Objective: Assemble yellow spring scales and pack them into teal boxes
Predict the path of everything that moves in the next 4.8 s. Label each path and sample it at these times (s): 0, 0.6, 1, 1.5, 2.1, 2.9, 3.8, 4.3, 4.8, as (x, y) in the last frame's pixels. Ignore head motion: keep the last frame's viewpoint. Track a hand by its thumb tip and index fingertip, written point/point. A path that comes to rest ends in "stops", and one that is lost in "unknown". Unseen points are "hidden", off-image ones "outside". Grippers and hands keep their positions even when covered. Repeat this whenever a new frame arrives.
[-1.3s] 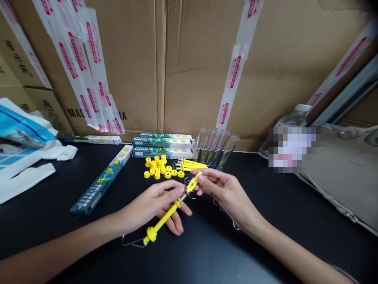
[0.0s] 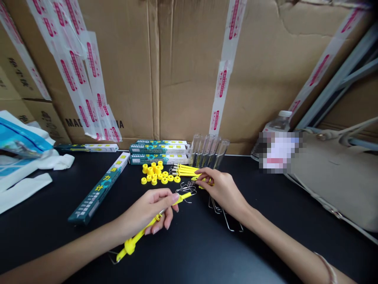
yellow spring rod with metal hook: (151, 223) (152, 224) (153, 223) (152, 223) (152, 226) (154, 219) (156, 208) (159, 194) (160, 180)
clear plastic tube: hidden hidden hidden (220, 155) (213, 164) (193, 179) (158, 159) (146, 164) (150, 169)
left hand: (182, 193)/(175, 209) (180, 193)/(175, 207) (180, 191)/(176, 207) (180, 190)/(176, 207) (181, 193)/(176, 208) (180, 195)/(182, 199) (158, 169)/(162, 180) (156, 169)/(161, 175) (174, 191)/(179, 191)
right hand: (198, 180)/(194, 174) (184, 193)/(181, 188) (189, 187)/(191, 170) (210, 162)/(221, 157) (207, 169)/(201, 166) (179, 192)/(176, 188) (147, 258)/(162, 242) (162, 222)/(168, 220) (172, 200)/(168, 203)

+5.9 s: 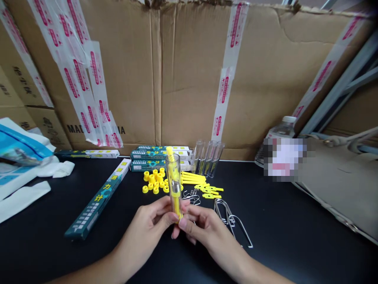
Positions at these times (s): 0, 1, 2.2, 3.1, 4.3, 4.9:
yellow spring rod with metal hook: (176, 197) (173, 202) (168, 206) (177, 196) (169, 216) (169, 220)
clear plastic tube: (175, 186) (168, 183) (164, 175) (179, 187) (175, 214) (177, 219)
left hand: (184, 210)/(191, 208) (182, 208)/(191, 210) (170, 193)/(175, 199) (184, 212)/(184, 221) (162, 219)/(169, 219) (166, 211)/(162, 224)
right hand: (175, 216)/(171, 226) (178, 222)/(165, 228) (166, 247)/(176, 232) (186, 213)/(191, 197) (186, 223)/(198, 204) (183, 230)/(200, 214)

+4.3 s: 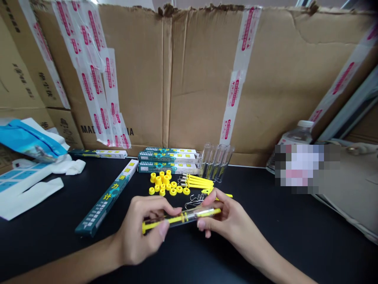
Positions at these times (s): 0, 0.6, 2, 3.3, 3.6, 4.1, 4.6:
yellow spring rod with metal hook: (176, 219) (176, 224) (182, 230) (176, 221) (173, 211) stops
clear plastic tube: (183, 218) (184, 223) (190, 229) (185, 219) (181, 208) stops
yellow flanged end cap: hidden hidden hidden (179, 170) (209, 192) (215, 191) (214, 189)
left hand: (170, 221)/(177, 222) (173, 213)/(169, 227) (195, 237)/(190, 233) (191, 221)/(187, 222) (186, 210)/(183, 214) stops
right hand: (195, 227)/(207, 208) (191, 234)/(208, 219) (214, 185)/(223, 204) (177, 172)/(182, 172) (207, 191)/(212, 186) (210, 201)/(208, 187) (217, 188)/(209, 181)

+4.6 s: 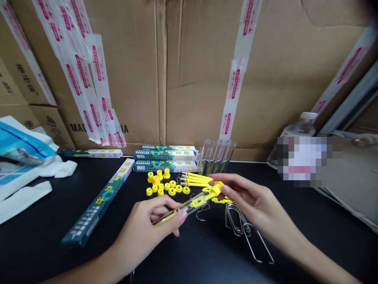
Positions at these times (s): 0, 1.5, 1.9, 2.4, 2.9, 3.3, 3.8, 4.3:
yellow spring rod with metal hook: (174, 212) (173, 215) (173, 217) (171, 213) (172, 219) (172, 219) (171, 223) (172, 218)
clear plastic tube: (181, 208) (182, 211) (182, 213) (180, 210) (180, 215) (180, 216) (180, 220) (179, 215)
yellow flanged end cap: (216, 189) (211, 195) (210, 200) (206, 195) (204, 205) (205, 205) (206, 209) (204, 203)
left hand: (186, 213)/(183, 215) (187, 215)/(185, 216) (188, 217)/(185, 218) (186, 214)/(184, 205) (187, 220)/(185, 212) (186, 220)/(185, 213) (187, 228)/(185, 218) (189, 218)/(186, 199)
right hand: (220, 187)/(210, 179) (215, 196)/(210, 191) (212, 198)/(206, 196) (211, 200)/(201, 186) (207, 209)/(198, 197) (208, 212)/(201, 198) (207, 218)/(205, 206) (206, 209)/(200, 200)

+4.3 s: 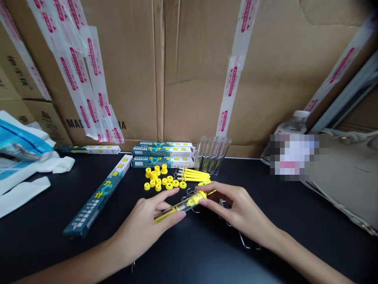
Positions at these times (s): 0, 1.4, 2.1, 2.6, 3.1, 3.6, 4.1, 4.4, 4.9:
yellow spring rod with metal hook: (169, 211) (172, 228) (174, 215) (170, 201) (172, 206) (173, 206) (172, 205) (171, 207) (173, 211)
clear plastic tube: (176, 208) (186, 226) (185, 212) (178, 196) (179, 203) (181, 202) (180, 202) (179, 203) (182, 208)
yellow flanged end cap: (199, 197) (225, 219) (220, 199) (204, 180) (202, 190) (204, 189) (203, 189) (202, 191) (207, 197)
small yellow round nut: hidden hidden (209, 171) (214, 176) (210, 187) (213, 183) (209, 186) (209, 189) (214, 195)
left hand: (185, 211)/(183, 194) (188, 226)/(194, 226) (187, 216)/(190, 215) (178, 197)/(180, 200) (182, 205)/(184, 205) (182, 206)/(184, 207) (181, 206)/(184, 205) (182, 207)/(185, 205) (185, 211)/(186, 211)
right hand: (201, 202)/(196, 194) (163, 185)/(167, 180) (211, 172)/(208, 167) (218, 177)/(212, 171) (214, 189)/(207, 182) (216, 184)/(210, 178) (212, 187)/(205, 180) (211, 188)/(205, 184) (213, 191)/(224, 211)

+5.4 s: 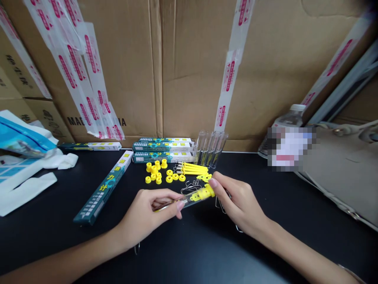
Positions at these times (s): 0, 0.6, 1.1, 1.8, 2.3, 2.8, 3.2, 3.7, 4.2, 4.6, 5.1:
yellow flanged end cap: (207, 192) (210, 194) (206, 190) (210, 197) (206, 190) (206, 189) (206, 188) (205, 187) (207, 189) (204, 184) (208, 192)
small yellow round nut: (213, 189) (216, 192) (213, 187) (215, 195) (212, 187) (211, 187) (212, 186) (210, 186) (211, 187) (210, 181) (212, 190)
right hand: (210, 182)/(220, 199) (214, 186)/(223, 207) (215, 189)/(212, 194) (208, 182)/(220, 201) (210, 183)/(210, 190) (210, 188)/(209, 190) (209, 187)/(207, 185) (213, 183)/(205, 179) (213, 181)/(208, 185) (212, 182)/(207, 180) (209, 181)/(220, 201)

